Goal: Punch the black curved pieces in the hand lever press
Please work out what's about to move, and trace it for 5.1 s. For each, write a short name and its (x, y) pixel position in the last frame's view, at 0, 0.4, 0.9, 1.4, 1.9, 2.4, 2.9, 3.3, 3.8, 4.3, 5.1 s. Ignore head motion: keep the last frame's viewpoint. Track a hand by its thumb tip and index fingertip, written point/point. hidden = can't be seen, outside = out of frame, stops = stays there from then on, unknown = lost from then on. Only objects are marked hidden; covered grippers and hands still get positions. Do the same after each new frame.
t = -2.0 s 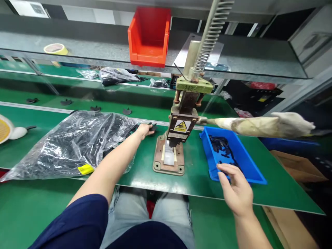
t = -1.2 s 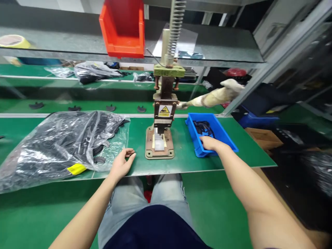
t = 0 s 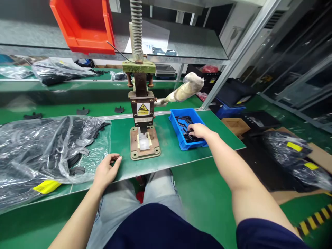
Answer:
tape-wrapped press lever: (182, 91) (182, 91) (182, 91) (182, 91) (181, 92) (168, 127) (164, 123) (165, 125) stops
narrow black curved strip: (190, 131) (187, 134) (144, 164) (141, 163) (140, 136) (141, 135) hidden hidden hidden hidden hidden
flat black curved piece: hidden hidden hidden hidden hidden hidden hidden (82, 145) (115, 139) (127, 137) (138, 136)
left hand: (121, 158)/(119, 155) (122, 157)/(120, 152) (143, 168)/(146, 163) (138, 169)/(141, 163) (136, 137)/(139, 136) (138, 138)/(141, 137) (94, 151)/(94, 148) (80, 150)/(81, 145) (111, 142)/(114, 139) (129, 134)/(125, 138) (143, 136)/(140, 134)
right hand: (187, 134)/(189, 131) (186, 133)/(188, 138) (149, 168)/(150, 169) (148, 167)/(146, 165) (215, 85)/(179, 74) (165, 146)/(170, 148) (164, 147)/(169, 149) (164, 146)/(169, 148) (165, 147)/(169, 150) stops

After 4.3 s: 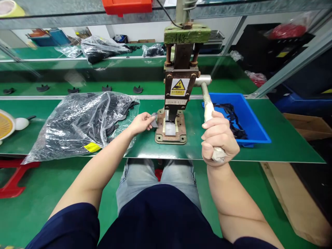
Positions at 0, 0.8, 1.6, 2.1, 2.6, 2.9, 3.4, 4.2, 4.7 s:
tape-wrapped press lever: (210, 114) (210, 112) (204, 112) (203, 113) (202, 112) (201, 113) (199, 111) (200, 110) (254, 59)
flat black curved piece: (154, 121) (166, 121) hidden hidden hidden hidden hidden hidden hidden
flat black curved piece: hidden hidden hidden (114, 137) (140, 125) (155, 120) (163, 118) (164, 122) (161, 122)
left hand: (157, 118)/(152, 121) (170, 122)/(168, 120) (132, 125)/(132, 123) (108, 145)/(113, 137) (140, 126)/(140, 125) (159, 121)/(155, 118) (166, 120)/(161, 120) (169, 121)/(160, 121) (165, 121)/(158, 122)
right hand: (202, 142)/(204, 146) (204, 143)/(205, 146) (205, 141)/(204, 143) (204, 141)/(205, 144) (204, 142)/(205, 144) (204, 141)/(206, 145) (204, 141)/(206, 144) (204, 143)/(205, 146) (197, 114)/(201, 107)

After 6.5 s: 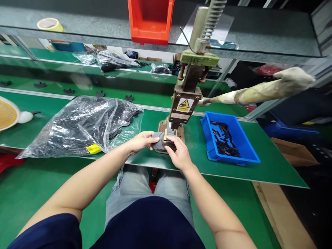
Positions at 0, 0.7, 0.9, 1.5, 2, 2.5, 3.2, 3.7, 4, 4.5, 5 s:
tape-wrapped press lever: (259, 93) (259, 93) (259, 93) (259, 93) (259, 93) (259, 93) (258, 98) (207, 131) stops
flat black curved piece: (161, 141) (155, 101) stops
narrow black curved strip: hidden hidden hidden (223, 134) (172, 158) (173, 160) (171, 132) (169, 133) hidden hidden hidden
flat black curved piece: hidden hidden hidden hidden hidden hidden hidden hidden hidden (114, 130) (148, 125)
left hand: (161, 138)/(157, 140) (162, 109)/(158, 110) (160, 120)/(155, 120) (155, 132)/(151, 130) (173, 162)/(174, 157) (172, 162)/(170, 162) (169, 134)/(169, 134) (168, 134)/(169, 133) (136, 132)/(134, 132) (115, 135)/(113, 132) (154, 124)/(147, 130)
right hand: (168, 147)/(167, 140) (218, 145)/(219, 137) (216, 151)/(213, 142) (225, 135)/(222, 131) (178, 160)/(176, 157) (175, 162)/(171, 159) (326, 86)/(258, 78) (200, 156)/(205, 162) stops

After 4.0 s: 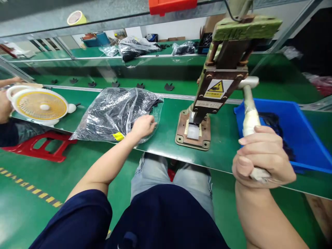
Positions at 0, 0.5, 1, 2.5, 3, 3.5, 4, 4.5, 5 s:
flat black curved piece: hidden (136, 120) (168, 116) (191, 123) hidden hidden hidden hidden hidden
flat black curved piece: hidden hidden hidden hidden (145, 114) (171, 126) (184, 120) (187, 121) (187, 123)
left hand: (156, 123)/(154, 123) (137, 125)/(135, 123) (175, 115)/(168, 122) (191, 126)/(192, 123) (142, 117)/(145, 112) (167, 126)/(168, 125) (188, 121)/(182, 121) (192, 123)/(185, 123) (193, 123)/(185, 124)
right hand: (236, 154)/(243, 162) (239, 155)/(243, 162) (239, 157)/(243, 163) (239, 157)/(245, 162) (240, 155)/(243, 161) (244, 156)/(244, 162) stops

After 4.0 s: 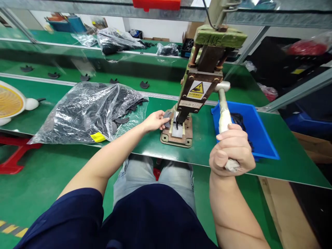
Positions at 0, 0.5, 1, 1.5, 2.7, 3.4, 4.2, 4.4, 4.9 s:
tape-wrapped press lever: (226, 120) (225, 119) (224, 119) (313, 69) stops
narrow black curved strip: (177, 122) (177, 122) (177, 122) (173, 121) (170, 133) (152, 115) hidden hidden hidden
flat black curved piece: (168, 118) (171, 118) (171, 119) (163, 121) (158, 134) (153, 120) (167, 86) stops
left hand: (171, 119)/(166, 119) (175, 121)/(169, 121) (177, 121)/(169, 122) (172, 119)/(162, 122) (166, 129)/(158, 132) (159, 117)/(151, 120) (162, 112)/(159, 113) (163, 117)/(160, 118) (159, 118)/(156, 116)
right hand: (220, 151)/(220, 155) (218, 152)/(219, 155) (219, 150)/(218, 155) (222, 110)/(230, 101) (168, 134)/(166, 133) (182, 141)/(182, 130) (226, 145)/(227, 137) (223, 139)/(226, 137) (240, 130)/(238, 127)

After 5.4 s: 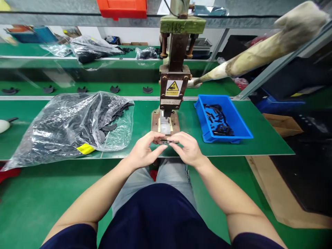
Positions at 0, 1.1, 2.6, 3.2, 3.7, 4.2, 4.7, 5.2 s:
tape-wrapped press lever: (254, 57) (248, 66) (201, 111) (200, 110) (199, 108) (199, 109) stops
narrow black curved strip: (165, 142) (166, 119) hidden hidden (161, 120) stops
flat black curved piece: hidden hidden (149, 120) (160, 121) (161, 118) hidden hidden hidden
flat black curved piece: hidden hidden hidden hidden hidden (109, 127) (111, 122) (155, 120)
left hand: (165, 147)/(166, 137) (163, 123)/(164, 123) (151, 118)/(146, 120) (166, 121)/(163, 120) (161, 121)/(162, 120) (105, 136)/(114, 132) (108, 128)/(107, 126) (159, 118)/(154, 121)
right hand: (171, 145)/(167, 140) (272, 52)/(239, 57) (197, 138)/(199, 143) unknown

